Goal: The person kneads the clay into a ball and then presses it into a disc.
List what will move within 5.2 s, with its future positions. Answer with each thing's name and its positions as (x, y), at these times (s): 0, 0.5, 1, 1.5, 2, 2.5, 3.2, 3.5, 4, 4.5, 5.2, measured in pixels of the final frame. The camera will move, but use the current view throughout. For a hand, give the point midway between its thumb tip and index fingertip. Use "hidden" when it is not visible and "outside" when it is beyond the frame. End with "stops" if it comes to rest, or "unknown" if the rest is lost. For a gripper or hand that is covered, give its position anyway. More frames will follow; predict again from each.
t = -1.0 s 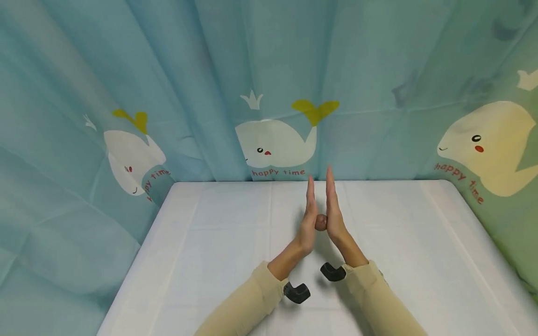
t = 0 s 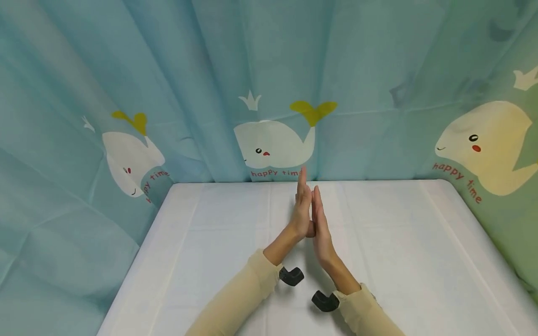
brown clay ball: (311, 229) (320, 225) (322, 224) (313, 224) (318, 225) (316, 224) (326, 218) (331, 214) hidden hidden hidden
left hand: (306, 177) (311, 182) (311, 186) (304, 175) (307, 181) (304, 180) (299, 187) (292, 191) (282, 195) (270, 193) (258, 184)
right hand: (319, 196) (328, 185) (329, 179) (323, 192) (325, 187) (326, 187) (332, 182) (332, 179) (332, 189) (340, 195) (342, 204)

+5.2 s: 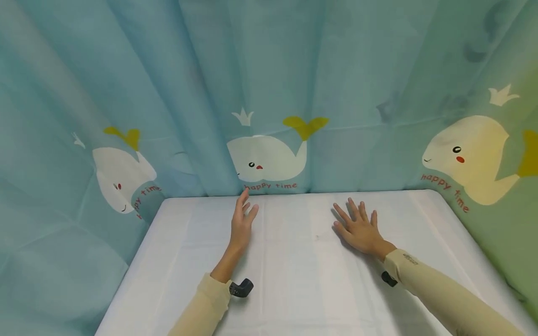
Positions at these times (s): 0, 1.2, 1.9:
left hand: (251, 197) (242, 192) (241, 190)

